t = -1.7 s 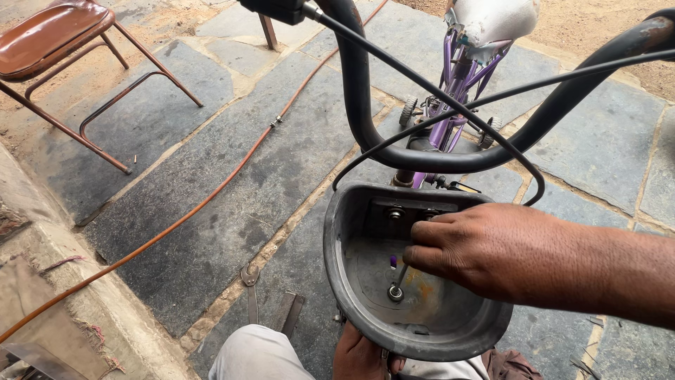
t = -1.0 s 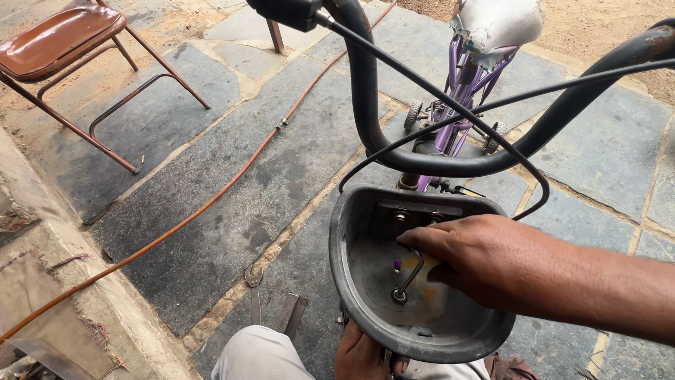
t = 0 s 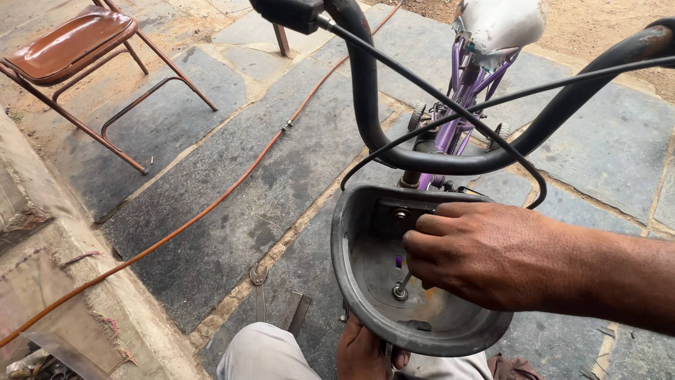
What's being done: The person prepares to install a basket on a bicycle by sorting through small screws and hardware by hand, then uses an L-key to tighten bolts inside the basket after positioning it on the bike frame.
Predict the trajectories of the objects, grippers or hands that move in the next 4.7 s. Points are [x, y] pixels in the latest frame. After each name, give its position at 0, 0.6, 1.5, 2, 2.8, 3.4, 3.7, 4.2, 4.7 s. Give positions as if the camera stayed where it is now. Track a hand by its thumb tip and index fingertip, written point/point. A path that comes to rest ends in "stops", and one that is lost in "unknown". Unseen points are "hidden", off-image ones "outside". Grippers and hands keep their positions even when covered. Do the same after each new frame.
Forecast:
metal L-shaped hex key: [406, 279] [400, 278] [405, 281] [410, 281] [409, 279] [415, 280] [415, 280] [420, 259] [570, 253]
purple children's bicycle: [443, 144] [437, 145] [440, 145] [427, 154] [429, 152] [437, 147] [434, 149] [444, 145] [452, 150]
black plastic bicycle basket: [420, 271] [418, 269] [421, 271] [421, 272] [427, 270] [429, 265] [431, 267] [433, 264] [431, 251]
small steel spanner: hidden [389, 348] [386, 351] [391, 342] [403, 338] [404, 336] [406, 340] hidden hidden
left hand: [376, 308]/[391, 297] [381, 304]/[395, 299] [380, 308]/[394, 304] [385, 303]/[399, 295] [392, 306]/[404, 291] [397, 306]/[407, 290] [400, 306]/[406, 290] [406, 317]/[414, 304] [402, 372]/[352, 321]
right hand: [429, 282]/[423, 264] [421, 274]/[397, 248] [422, 275]/[421, 258] [442, 273]/[413, 260] [420, 272]/[422, 259] [421, 273]/[436, 264] [415, 272]/[438, 270] [428, 253]/[440, 246] [602, 240]/[586, 225]

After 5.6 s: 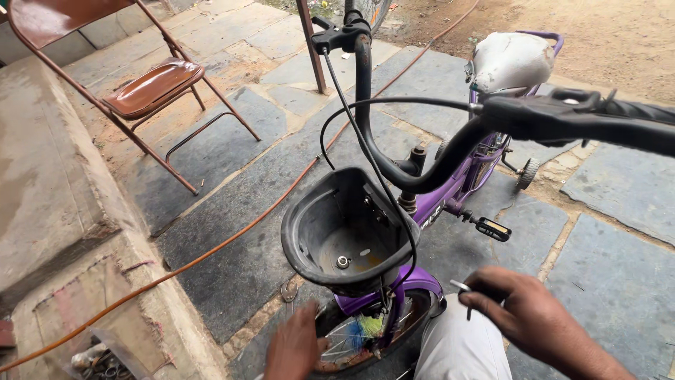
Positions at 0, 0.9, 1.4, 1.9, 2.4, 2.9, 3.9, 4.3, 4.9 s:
metal L-shaped hex key: [463, 289] [392, 338] [361, 305] [316, 257] [369, 216] [373, 217] [372, 214] [341, 178] [372, 218]
left hand: [333, 344]/[318, 306] [404, 363]/[418, 362] outside/[419, 360] [357, 307]/[361, 286] [373, 231]/[368, 218] [373, 231]/[371, 218] [376, 227]/[372, 221] [360, 219]/[355, 221] [370, 230]/[363, 223]
right hand: [463, 301]/[465, 293] [422, 341]/[408, 335] outside/[417, 370] [457, 263]/[448, 251] [398, 209]/[394, 201] [389, 216]/[389, 203] [386, 217]/[387, 205] stops

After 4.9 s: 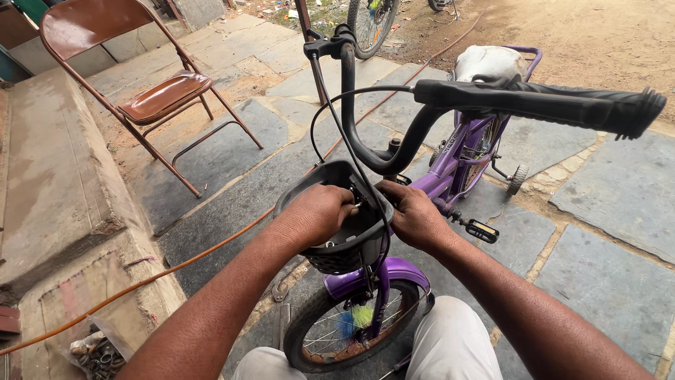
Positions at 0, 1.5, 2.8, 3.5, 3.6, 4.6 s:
small steel spanner: hidden hidden [446, 289] [390, 220] [389, 221] [380, 218]
left hand: [353, 214]/[348, 209] [355, 206]/[356, 213] [341, 225]/[345, 217] [339, 230]/[339, 227] [337, 229]/[335, 226] [334, 237]/[331, 233]
right hand: [368, 201]/[369, 197] [367, 201]/[368, 198] [450, 299]/[439, 297] [395, 233]/[384, 213] [394, 234]/[383, 214] [392, 245]/[387, 221]

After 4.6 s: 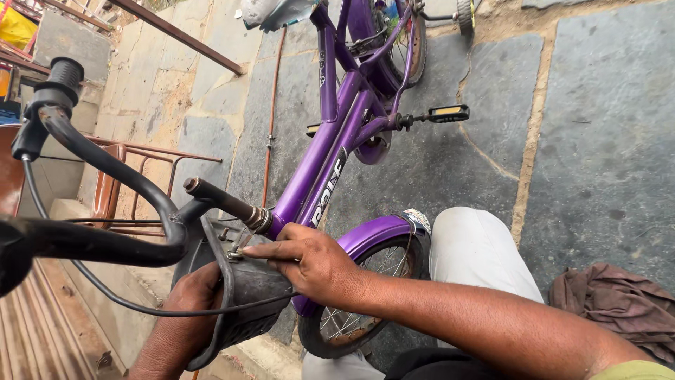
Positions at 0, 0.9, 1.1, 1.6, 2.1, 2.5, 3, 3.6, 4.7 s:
metal L-shaped hex key: hidden hidden hidden [202, 260] [177, 255] [173, 272] [198, 262] [227, 284] [193, 275]
left hand: [230, 284]/[229, 278] [213, 283]/[224, 254] [203, 272]/[213, 254] [205, 284]/[196, 253] [193, 271]/[156, 229] [175, 279]/[165, 265] [180, 257]/[230, 279] [206, 281]/[236, 280] [158, 268]/[178, 261]
right hand: [274, 267]/[246, 253] [249, 280]/[229, 258] [242, 276]/[230, 255] [246, 271]/[239, 251] [239, 265]/[238, 257] [247, 262]/[248, 260] [245, 266]/[244, 259] [236, 272]/[243, 267] [232, 267]/[241, 264]

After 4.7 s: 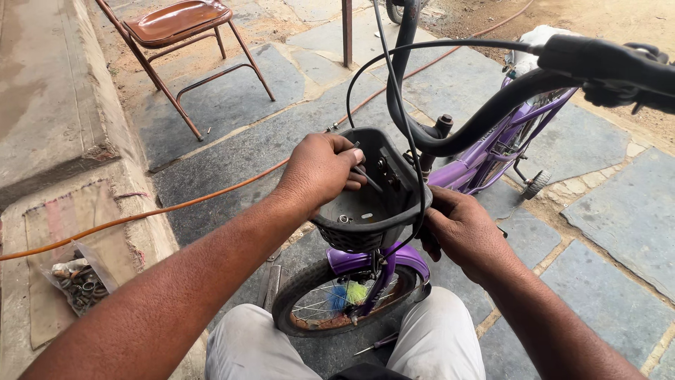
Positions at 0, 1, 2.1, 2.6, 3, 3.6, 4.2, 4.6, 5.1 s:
metal L-shaped hex key: [367, 178] [383, 185] [385, 185] [385, 184] [365, 141] [381, 187] [385, 183] stops
left hand: [360, 151]/[361, 158] [378, 197]/[373, 193] [383, 192]/[379, 197] [376, 201]/[371, 191] [374, 191]/[367, 185] [378, 199]/[375, 189] [381, 194]/[379, 187] [381, 192]/[380, 186] [388, 188]/[382, 199]

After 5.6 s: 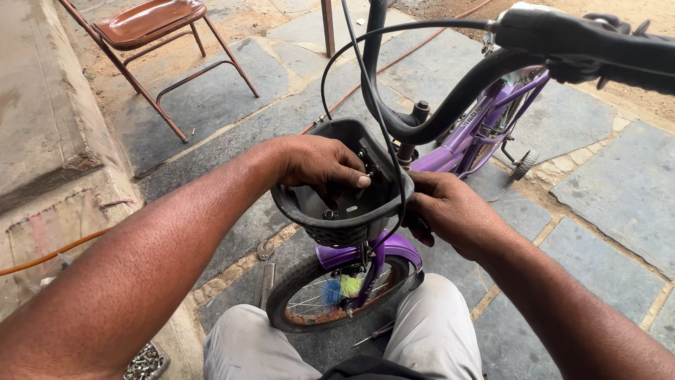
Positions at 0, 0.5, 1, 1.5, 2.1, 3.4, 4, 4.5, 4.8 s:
metal L-shaped hex key: [368, 175] [367, 178] hidden hidden [355, 156] [358, 154] [362, 154] [355, 158] [357, 157]
left hand: [368, 183]/[364, 191] [366, 191]/[362, 189] [361, 195]/[360, 184] [352, 180]/[348, 175] [356, 159]/[358, 163] [354, 161]/[350, 163] [359, 161]/[356, 164] [354, 166]/[353, 162] [355, 167]/[358, 164]
right hand: [399, 195]/[390, 209] [398, 195]/[389, 207] [395, 191]/[390, 209] [403, 195]/[397, 202] [404, 179]/[403, 164] [390, 178]/[390, 157] [392, 175]/[386, 154] stops

